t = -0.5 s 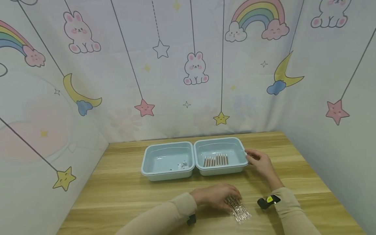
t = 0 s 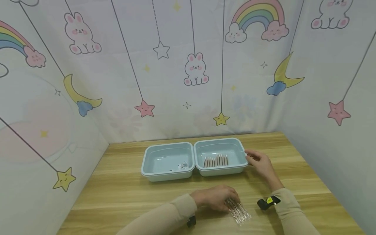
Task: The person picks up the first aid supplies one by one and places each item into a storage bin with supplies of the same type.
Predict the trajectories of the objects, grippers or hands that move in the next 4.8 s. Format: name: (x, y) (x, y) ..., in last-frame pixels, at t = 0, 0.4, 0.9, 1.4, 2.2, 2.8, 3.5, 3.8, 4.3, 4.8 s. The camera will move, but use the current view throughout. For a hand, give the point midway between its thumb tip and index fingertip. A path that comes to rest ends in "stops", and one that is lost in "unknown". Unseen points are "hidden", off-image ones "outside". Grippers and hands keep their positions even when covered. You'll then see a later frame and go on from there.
clear pack of cotton swabs: (237, 210) (236, 210) (235, 212) (235, 208) (234, 200) (233, 188) (230, 178) (229, 176) (226, 170) (223, 167)
left hand: (230, 205) (228, 206) (227, 208) (228, 204) (227, 196) (227, 187) (225, 178) (224, 176) (221, 171) (219, 168)

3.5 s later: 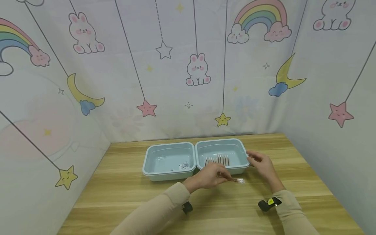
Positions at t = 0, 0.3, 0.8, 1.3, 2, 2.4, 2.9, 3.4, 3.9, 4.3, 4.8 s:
clear pack of cotton swabs: (231, 179) (230, 176) (228, 171) (225, 168) (222, 165) (221, 164) (220, 163) stops
left hand: (226, 178) (225, 176) (222, 171) (220, 169) (218, 166) (218, 165) (217, 164) (216, 163) (214, 160) stops

